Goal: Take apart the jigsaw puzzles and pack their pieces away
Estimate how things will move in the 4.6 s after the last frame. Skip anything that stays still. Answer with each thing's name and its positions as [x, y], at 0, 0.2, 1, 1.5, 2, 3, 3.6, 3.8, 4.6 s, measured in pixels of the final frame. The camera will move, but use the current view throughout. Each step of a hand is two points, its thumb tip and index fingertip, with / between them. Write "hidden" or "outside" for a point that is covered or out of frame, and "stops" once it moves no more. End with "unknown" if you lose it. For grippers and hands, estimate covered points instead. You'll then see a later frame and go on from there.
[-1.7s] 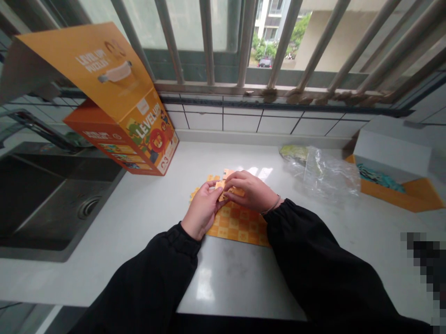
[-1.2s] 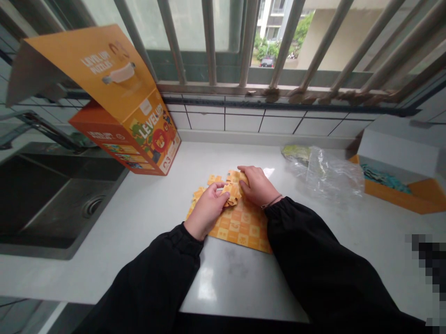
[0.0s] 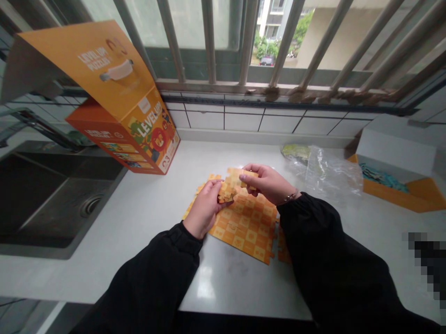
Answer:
bunch of orange puzzle pieces: [226, 193] [226, 194] [227, 192] [230, 184] [234, 182] [245, 194] [248, 188] [245, 190] [242, 196]
small orange puzzle fragment: [240, 176] [237, 187] [241, 176] hidden hidden hidden hidden hidden hidden
left hand: [226, 182]/[224, 182] [232, 184]/[226, 182] [233, 188]/[227, 183] [229, 186]/[226, 170] [207, 195]/[200, 188] [220, 182]/[214, 175] [228, 179]/[223, 176] [237, 186]/[231, 183] [221, 200]/[217, 198]
right hand: [238, 177]/[243, 177] [230, 190]/[234, 189] [235, 174]/[234, 175] [226, 181]/[227, 179] [230, 179]/[232, 178] [242, 193]/[241, 192] [247, 187]/[246, 186] [244, 187]/[245, 182] [242, 198]/[236, 189]

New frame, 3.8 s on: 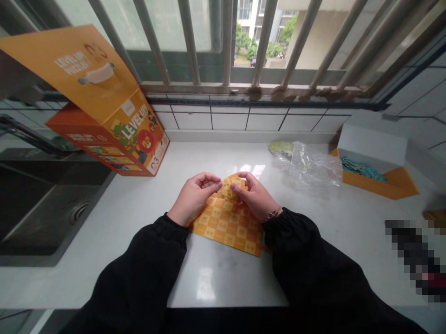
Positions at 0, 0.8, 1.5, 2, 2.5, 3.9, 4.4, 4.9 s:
bunch of orange puzzle pieces: [232, 187] [228, 193] [236, 202] [232, 206] [232, 207] [217, 185] stops
narrow strip of orange puzzle pieces: [265, 240] [265, 240] [265, 240] [273, 225] [275, 220] [240, 215] [237, 205] [239, 207]
left hand: [223, 183]/[218, 181] [209, 198]/[206, 197] [237, 195]/[236, 191] [229, 189]/[236, 197] [224, 181]/[234, 196] [226, 182]/[216, 178] [225, 182]/[217, 180] [228, 183]/[219, 178]
right hand: [230, 184]/[233, 180] [227, 195]/[223, 187] [255, 181]/[239, 177] [268, 223]/[282, 216] [270, 209]/[278, 203] [231, 201]/[238, 212] [233, 200]/[242, 205] [236, 200]/[241, 215]

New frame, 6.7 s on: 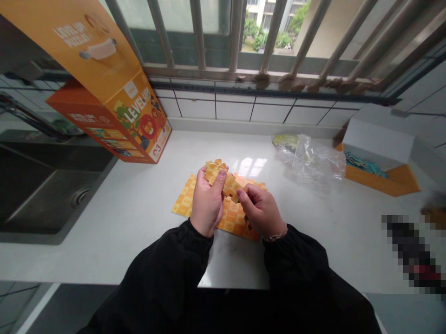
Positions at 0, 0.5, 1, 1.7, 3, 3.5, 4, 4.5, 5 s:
bunch of orange puzzle pieces: [217, 174] [218, 177] [221, 180] [222, 183] [226, 178] [227, 178] [227, 179] [226, 181] [235, 188]
narrow strip of orange puzzle pieces: [236, 190] [234, 192] [235, 192] [245, 188] [234, 207] [234, 205] [234, 206] [242, 190] hidden
left hand: [226, 169]/[217, 166] [224, 170]/[219, 168] [223, 171]/[223, 171] [219, 168]/[222, 170] [219, 169]/[226, 171] [220, 169]/[225, 170] [221, 169]/[226, 171] [226, 171]/[226, 172] [238, 178]/[232, 173]
right hand: [237, 191]/[245, 205] [236, 192]/[244, 206] [238, 192]/[242, 204] [249, 184]/[250, 200] [235, 213]/[228, 207] [235, 211]/[232, 213] [234, 212]/[231, 214] [246, 193]/[246, 200] [257, 179]/[255, 188]

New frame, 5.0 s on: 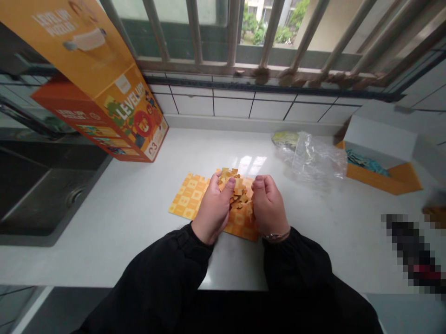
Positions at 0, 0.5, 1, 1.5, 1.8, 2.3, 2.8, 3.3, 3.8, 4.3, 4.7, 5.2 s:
bunch of orange puzzle pieces: [233, 187] [245, 182] [254, 182] [306, 223] [301, 237] [258, 234] [216, 231] [228, 268] [228, 122] [235, 134] stops
large orange checkered puzzle section: [202, 199] [202, 199] [202, 199] [202, 199] [202, 199] [202, 199] [202, 199] [202, 199] [202, 199] [226, 221] [220, 260] [207, 215]
clear plastic bag: [319, 161] [319, 161] [319, 161] [319, 161] [322, 172] [298, 228] [247, 243] [252, 268] [249, 128] [246, 148] stops
left hand: [237, 178]/[230, 171] [248, 183]/[252, 184] [249, 178]/[251, 175] [315, 181]/[321, 172] [310, 179]/[308, 179] [332, 316]/[332, 317] [292, 323]/[299, 327] outside [234, 194]/[228, 172] [228, 233]/[222, 203] [208, 283]/[228, 255] [213, 232]/[219, 221]
right hand: [256, 178]/[254, 188] [255, 173]/[255, 174] [260, 175]/[254, 186] [328, 208]/[307, 211] [323, 220]/[309, 201] unknown

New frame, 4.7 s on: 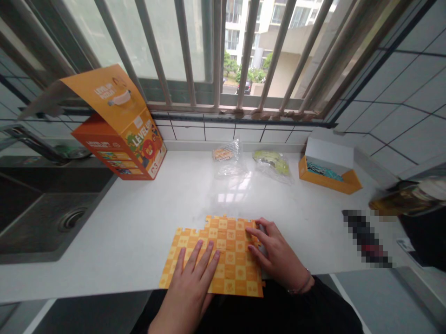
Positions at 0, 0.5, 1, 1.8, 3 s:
large orange checkered puzzle section: [215, 258] [202, 217] [194, 205] [222, 209] [226, 212]
rectangular orange checkered puzzle section: hidden [244, 255] [246, 263] [260, 213] [279, 208]
left hand: [204, 284]/[221, 254] [207, 229]/[212, 223] [190, 202]/[197, 205] [207, 202]/[211, 190] [221, 247]/[219, 220]
right hand: [251, 246]/[246, 231] [253, 239]/[248, 219] [261, 276]/[240, 262] [264, 205]/[263, 203] [258, 228]/[250, 208]

